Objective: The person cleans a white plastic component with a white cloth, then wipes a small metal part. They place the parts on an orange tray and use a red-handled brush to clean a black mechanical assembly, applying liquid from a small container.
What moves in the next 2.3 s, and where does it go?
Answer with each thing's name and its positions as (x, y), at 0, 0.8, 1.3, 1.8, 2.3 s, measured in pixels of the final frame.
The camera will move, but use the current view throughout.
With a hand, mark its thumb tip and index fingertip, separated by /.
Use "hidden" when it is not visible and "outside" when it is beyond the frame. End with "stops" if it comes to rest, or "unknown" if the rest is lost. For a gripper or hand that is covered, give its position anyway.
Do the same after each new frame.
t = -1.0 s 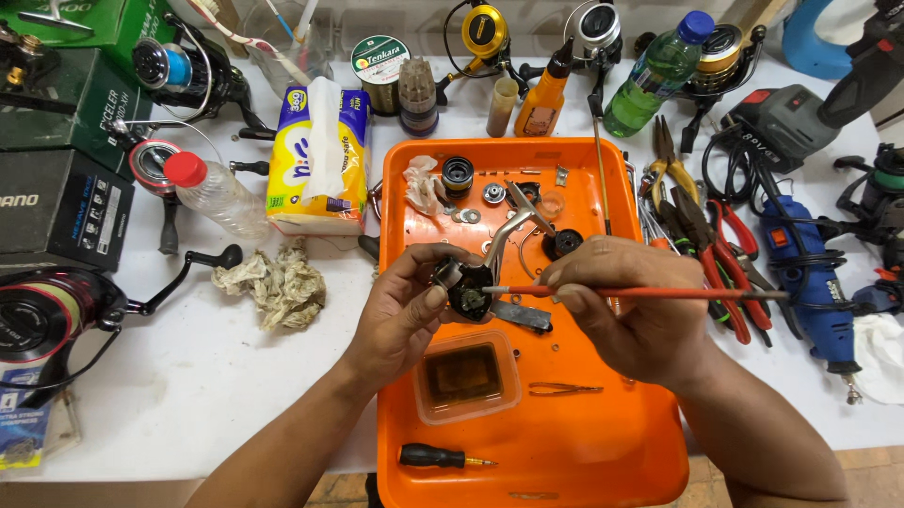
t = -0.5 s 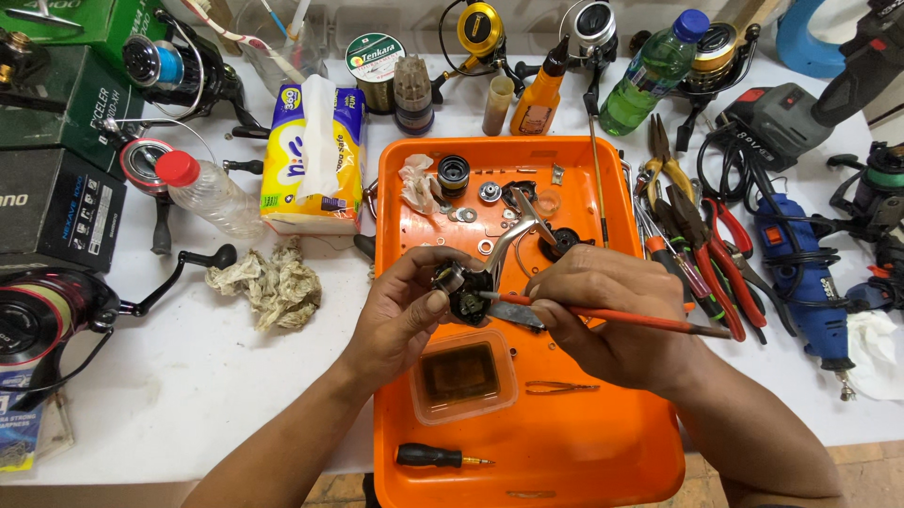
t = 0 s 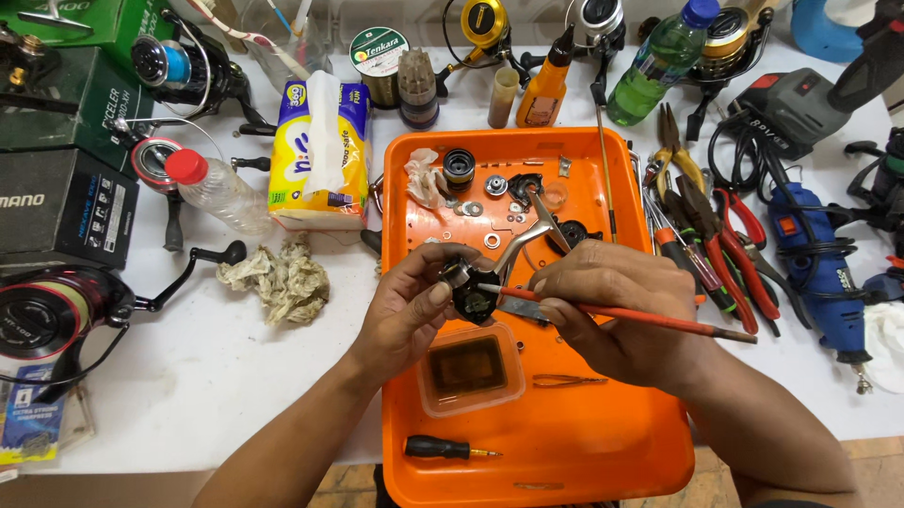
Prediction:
red-handled brush: (617, 313) (610, 336) (625, 301) (607, 315) (617, 322)
right hand: (550, 306)/(549, 296) (537, 322)/(535, 304) (555, 302)/(551, 300) (538, 313)/(535, 308) (549, 313)/(551, 309)

